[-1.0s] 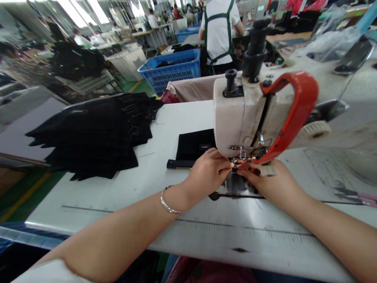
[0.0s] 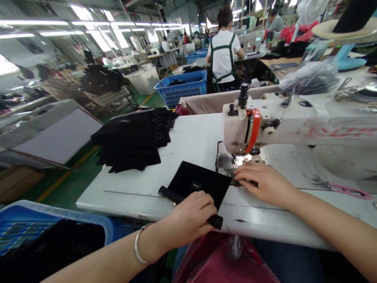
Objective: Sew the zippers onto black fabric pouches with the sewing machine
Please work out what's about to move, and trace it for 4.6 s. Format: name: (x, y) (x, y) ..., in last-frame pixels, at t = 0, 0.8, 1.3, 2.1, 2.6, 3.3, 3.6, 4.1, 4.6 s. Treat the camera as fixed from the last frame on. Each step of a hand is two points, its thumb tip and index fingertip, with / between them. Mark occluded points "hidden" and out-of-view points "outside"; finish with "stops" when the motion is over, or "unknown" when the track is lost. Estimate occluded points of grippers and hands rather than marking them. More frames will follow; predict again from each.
black zippered fabric pouch: (197, 189) (202, 260) outside hidden hidden hidden hidden hidden hidden
black zippered fabric pouch: hidden hidden hidden hidden (136, 130) (139, 128) (139, 109) (215, 221) (227, 266)
left hand: (217, 225)/(218, 214) (198, 228)/(193, 216) (189, 227)/(188, 217) unknown
right hand: (243, 181)/(234, 181) (239, 234)/(240, 222) (250, 246)/(243, 226) (267, 182)/(263, 177) (259, 184)/(256, 179) (257, 183)/(253, 181) (249, 185)/(243, 179) (229, 222)/(218, 210) (245, 240)/(254, 239)

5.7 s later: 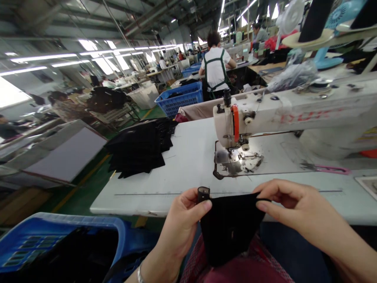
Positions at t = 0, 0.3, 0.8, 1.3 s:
black zippered fabric pouch: (230, 226) (233, 224) (232, 227) (215, 215)
left hand: (216, 203)/(211, 195) (214, 201)/(210, 195) (215, 201)/(215, 198) (224, 181)/(219, 183)
right hand: (259, 204)/(260, 202) (257, 201)/(261, 191) (261, 201)/(262, 194) (235, 199)/(226, 198)

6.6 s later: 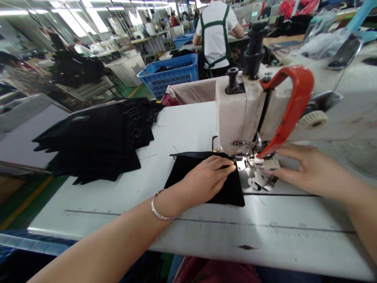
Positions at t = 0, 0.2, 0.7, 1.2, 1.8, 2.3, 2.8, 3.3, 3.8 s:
black zippered fabric pouch: (205, 179) (205, 178) (206, 176) (201, 172) (199, 165) (200, 162) stops
left hand: (226, 177)/(239, 170) (226, 176)/(239, 169) (227, 187)/(238, 176) (233, 192)/(243, 179) (231, 177)/(238, 170) (234, 176)/(238, 174) (237, 183)/(240, 182) (235, 185)/(241, 184) (233, 187)/(239, 187)
right hand: (271, 177)/(261, 162) (266, 179)/(256, 167) (251, 198)/(243, 189) (248, 201)/(237, 201) (244, 194)/(238, 192) (245, 194)/(238, 191) (247, 195)/(239, 193) (254, 193)/(246, 194) (253, 191)/(241, 187)

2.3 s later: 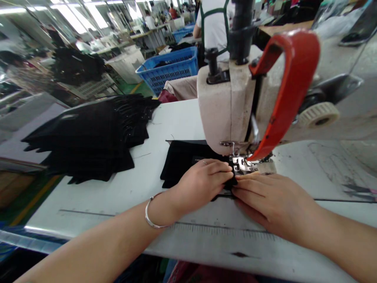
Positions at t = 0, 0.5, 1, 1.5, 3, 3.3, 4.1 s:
black zippered fabric pouch: (193, 163) (195, 163) (197, 164) (195, 162) (188, 152) (196, 209) (208, 221)
left hand: (229, 177)/(234, 175) (232, 185)/(236, 184) (231, 188)/(237, 187) (228, 190)/(234, 190) (225, 163)/(229, 164) (219, 167)/(228, 165) (222, 174)/(232, 172)
right hand: (241, 198)/(233, 194) (242, 199)/(235, 196) (250, 197)/(242, 197) (249, 195)/(236, 190) (242, 183)/(234, 172) (242, 185)/(231, 173) (241, 201)/(233, 196)

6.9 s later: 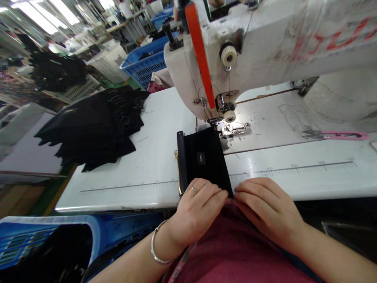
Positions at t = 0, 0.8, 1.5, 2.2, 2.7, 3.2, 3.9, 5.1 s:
black zippered fabric pouch: (202, 163) (198, 151) (194, 132) (188, 114) (187, 113) (184, 112) (197, 162) (189, 152)
left hand: (222, 201)/(228, 197) (227, 198)/(226, 168) (211, 161)/(217, 161) (210, 137)/(214, 138) (210, 132)/(213, 134) (209, 131)/(213, 133) (210, 147)/(217, 139) (217, 168)/(219, 154)
right hand: (241, 203)/(234, 197) (235, 196)/(223, 194) (224, 166)/(215, 162) (221, 149)/(215, 143) (220, 149)/(215, 144) (220, 149)/(217, 146) (231, 148)/(219, 148) (230, 149)/(219, 147)

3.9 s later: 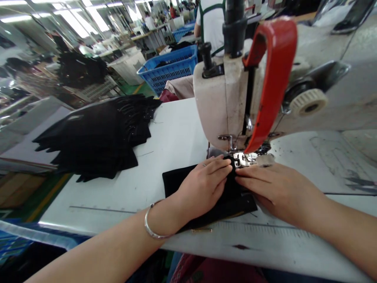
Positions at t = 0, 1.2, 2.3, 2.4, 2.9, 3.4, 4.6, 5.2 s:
black zippered fabric pouch: (209, 197) (200, 183) (193, 160) (193, 160) (193, 156) (196, 143) (194, 155) (195, 150)
left hand: (226, 179)/(235, 169) (233, 209)/(237, 191) (232, 183)/(238, 167) (232, 182)/(238, 167) (232, 180)/(235, 167) (225, 174)/(229, 165) (232, 175)/(235, 177) (232, 169)/(236, 170)
right hand: (253, 186)/(237, 181) (252, 187)/(238, 181) (254, 177)/(240, 169) (254, 176)/(241, 169) (257, 167)/(250, 165) (250, 170)/(253, 172) (244, 176)/(241, 177) (246, 168)/(240, 171)

